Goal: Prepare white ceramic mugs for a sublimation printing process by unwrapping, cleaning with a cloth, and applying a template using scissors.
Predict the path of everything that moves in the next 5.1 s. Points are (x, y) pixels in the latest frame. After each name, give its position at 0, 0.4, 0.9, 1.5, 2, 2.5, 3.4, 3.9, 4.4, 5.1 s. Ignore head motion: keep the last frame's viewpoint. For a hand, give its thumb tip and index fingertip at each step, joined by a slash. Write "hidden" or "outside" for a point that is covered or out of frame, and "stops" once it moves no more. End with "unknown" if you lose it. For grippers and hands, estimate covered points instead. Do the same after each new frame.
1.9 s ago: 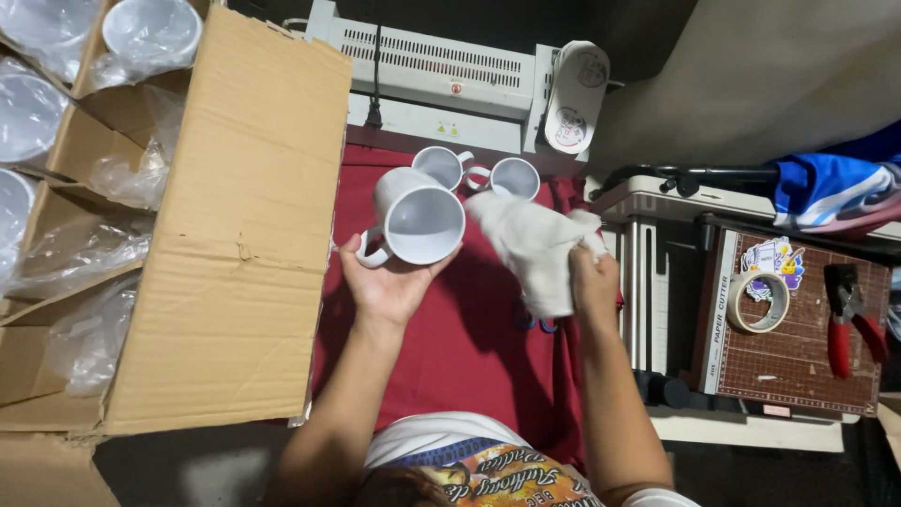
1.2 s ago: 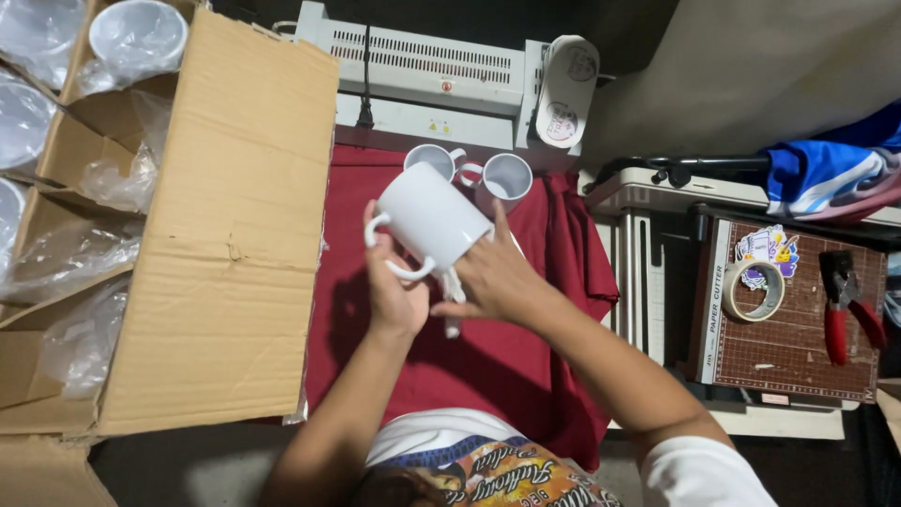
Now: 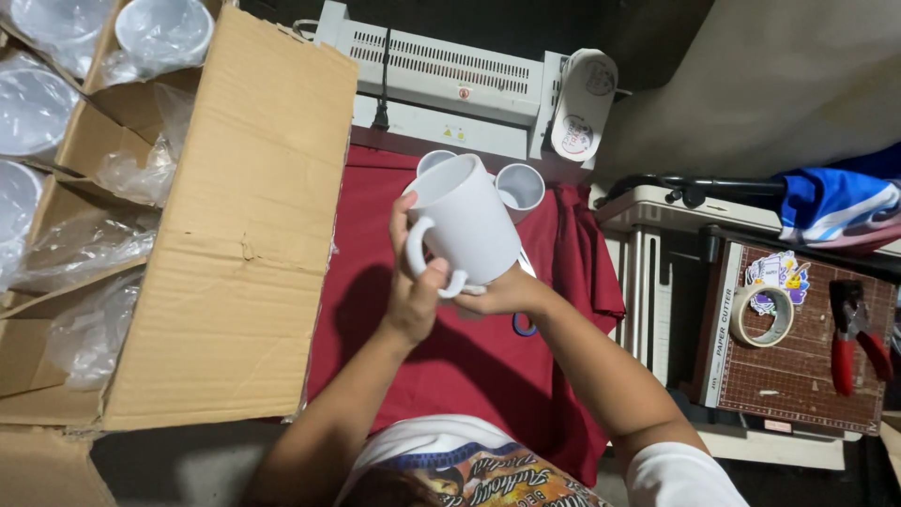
white ceramic mug: (465, 223) (500, 219) (461, 248) (458, 240) (410, 212) (426, 220) (460, 260) (465, 284) (463, 304) (393, 260)
white cleaning cloth: (472, 289) (465, 296) (462, 318) (491, 331) (536, 281) (531, 271) (538, 261) (503, 226) (497, 255) (436, 339)
left hand: (443, 268)/(411, 193) (401, 243)/(382, 183) (474, 263)/(402, 182) (417, 225)/(416, 186) (346, 201)/(404, 176) (361, 203)/(419, 177) (417, 248)/(450, 229) (452, 305)/(450, 236) (441, 311)/(460, 267) (351, 249)/(385, 243)
right hand: (457, 292)/(441, 250) (497, 302)/(475, 259) (455, 319)/(433, 288) (508, 299)/(460, 238) (550, 269)/(521, 238) (560, 261)/(534, 251) (526, 243)/(521, 235) (507, 232)/(503, 225) (500, 263)/(488, 249) (436, 318)/(434, 309)

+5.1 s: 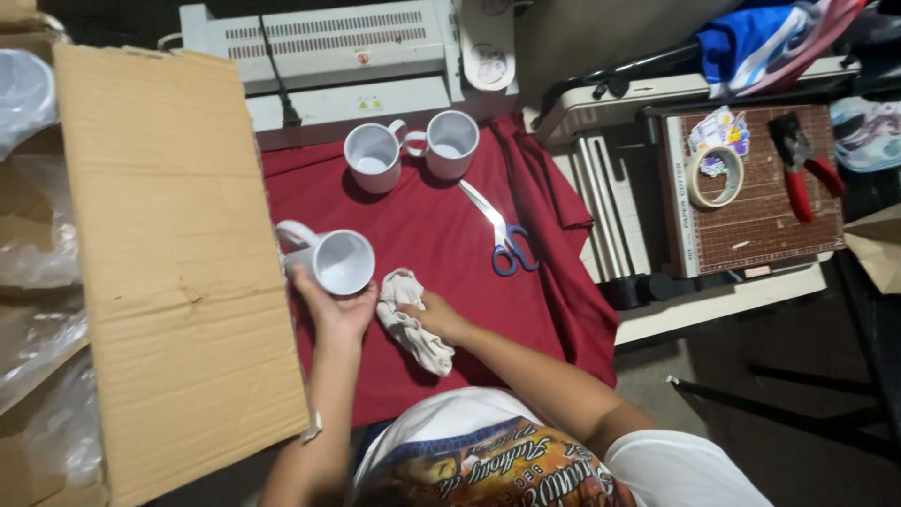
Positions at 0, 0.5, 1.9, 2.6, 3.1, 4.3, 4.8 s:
white ceramic mug: (336, 262) (404, 237) (430, 225) (435, 212) stops
white cleaning cloth: (410, 323) (453, 296) stops
roll of masking tape: (714, 176) (714, 176) (714, 176) (714, 182) (688, 177) (460, 276) (438, 278)
left hand: (291, 265)/(326, 248) (389, 250)/(412, 247) (398, 235)/(394, 225) (518, 247)/(518, 223) (658, 202)/(660, 170) (452, 253)/(447, 239) (432, 246)/(435, 236)
right hand: (403, 302)/(400, 295) (408, 261)/(435, 199) (479, 135)/(480, 126) (693, 205)/(707, 196) (689, 206)/(691, 201) (459, 244)/(457, 242) (499, 234)/(504, 223)

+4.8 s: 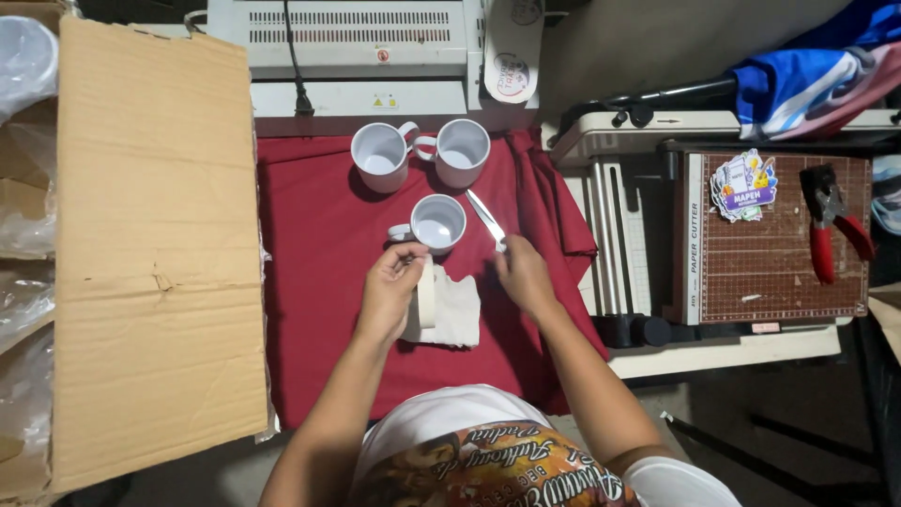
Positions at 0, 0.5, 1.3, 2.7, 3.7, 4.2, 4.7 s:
roll of masking tape: (425, 292) (434, 286) (428, 281) (428, 272) (432, 285) stops
blue-handled scissors: (497, 237) (497, 249) (541, 268) (537, 245) (535, 245) (528, 244) (526, 243)
left hand: (422, 260)/(427, 249) (430, 262)/(439, 252) (429, 262)/(427, 240) (430, 263)/(427, 227) (430, 259)/(436, 245) stops
right hand: (498, 253)/(504, 242) (501, 274)/(515, 256) (586, 309)/(561, 269) (583, 277)/(555, 240) (571, 280)/(558, 242) (566, 277)/(542, 231) (560, 280)/(538, 229)

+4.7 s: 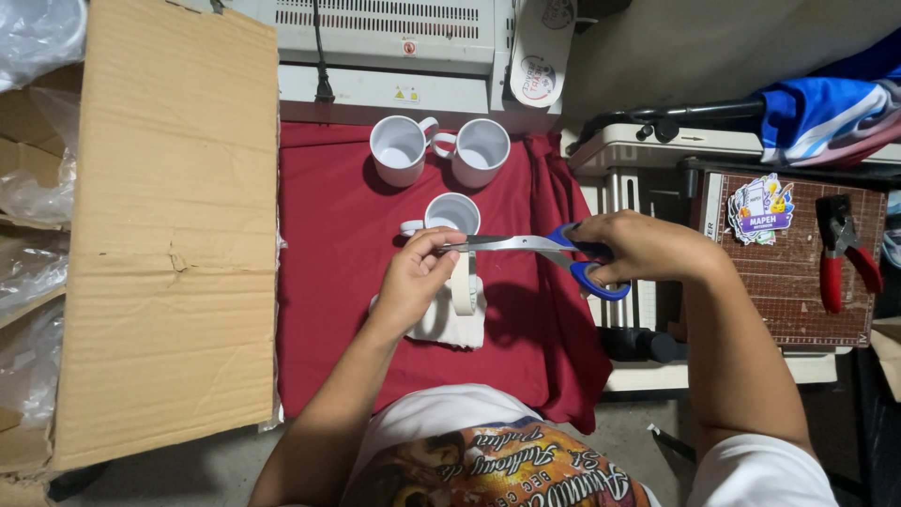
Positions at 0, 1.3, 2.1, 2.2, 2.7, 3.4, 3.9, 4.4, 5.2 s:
roll of masking tape: (463, 283) (437, 271) (412, 212) (413, 228) (441, 278) (427, 232) (426, 232) (435, 228) (431, 280)
blue-handled scissors: (549, 248) (548, 238) (558, 235) (568, 209) (469, 205) (484, 170) (472, 170) (479, 239) (443, 206)
left hand: (456, 256)/(463, 239) (437, 253)/(433, 212) (446, 244)/(444, 232) (433, 235)/(430, 224) (445, 246)/(449, 239) (432, 248)/(419, 215) (432, 248)/(421, 217) (444, 252)/(436, 219) (436, 267)/(443, 258)
right hand: (586, 288)/(565, 236) (586, 285)/(573, 224) (602, 273)/(588, 220) (604, 249)/(603, 217) (460, 242)/(467, 217) (474, 201)/(481, 189) (481, 200)/(488, 180) (461, 246)/(471, 223) (447, 251)/(448, 227)

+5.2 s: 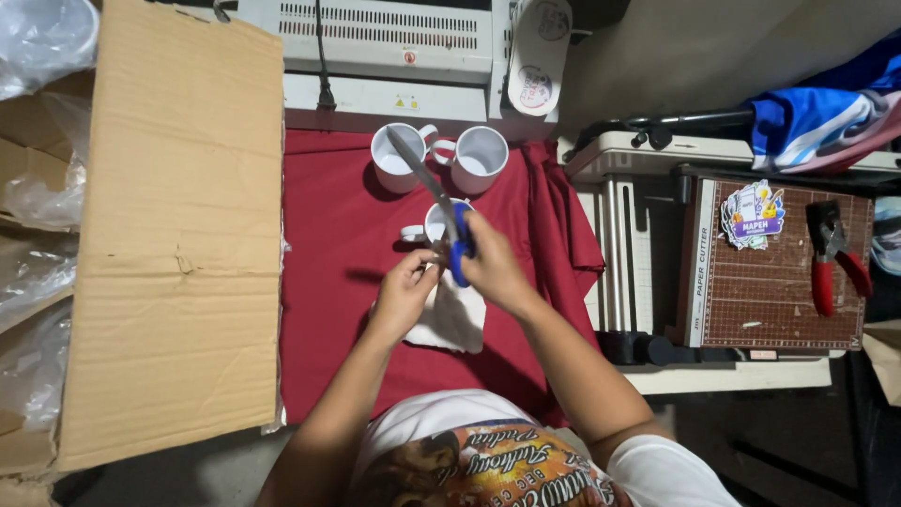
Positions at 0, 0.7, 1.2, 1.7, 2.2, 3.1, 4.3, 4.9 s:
roll of masking tape: (432, 282) (434, 268) (448, 286) (456, 287) (436, 284) (451, 285) (439, 278) (464, 300)
blue-handled scissors: (445, 208) (539, 257) (478, 226) (484, 213) (533, 249) (539, 257) (549, 248) (496, 212)
left hand: (437, 269)/(444, 260) (429, 245)/(439, 245) (450, 261)/(450, 247) (458, 269)/(465, 255) (431, 263)/(433, 239) (447, 271)/(455, 244) (437, 274)/(436, 238) (465, 288)/(462, 249)
right hand: (449, 252)/(450, 228) (558, 304)/(566, 260) (454, 261)/(467, 243) (467, 252)/(474, 236) (539, 296)/(554, 253) (552, 301)/(554, 257) (550, 300)/(569, 256) (464, 247)/(477, 238)

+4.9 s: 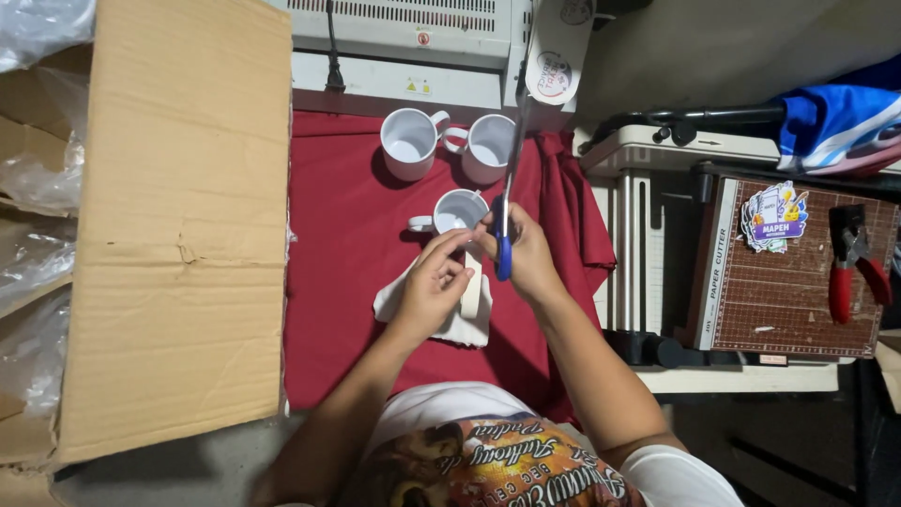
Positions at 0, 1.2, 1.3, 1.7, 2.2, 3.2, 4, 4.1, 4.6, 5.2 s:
roll of masking tape: (472, 287) (458, 268) (460, 267) (490, 260) (579, 233) (662, 243) (649, 241) stops
blue-handled scissors: (508, 197) (516, 202) (539, 206) (535, 252) (553, 282) (764, 232) (747, 240) stops
left hand: (473, 275)/(471, 234) (460, 273)/(449, 233) (461, 272)/(450, 232) (492, 265)/(485, 226) (568, 285)/(599, 262) (647, 274)/(654, 270) (419, 282)/(410, 263) (418, 289)/(408, 268) (486, 197)/(488, 181) (518, 99)/(514, 91)
right hand: (474, 233)/(487, 223) (497, 206)/(517, 198) (514, 216)/(533, 212) (518, 276)/(533, 264) (543, 287)/(560, 270) (743, 267)/(771, 255) (443, 287)/(445, 266) (441, 294)/(445, 266) (554, 151)/(554, 147) (532, 114)/(546, 79)

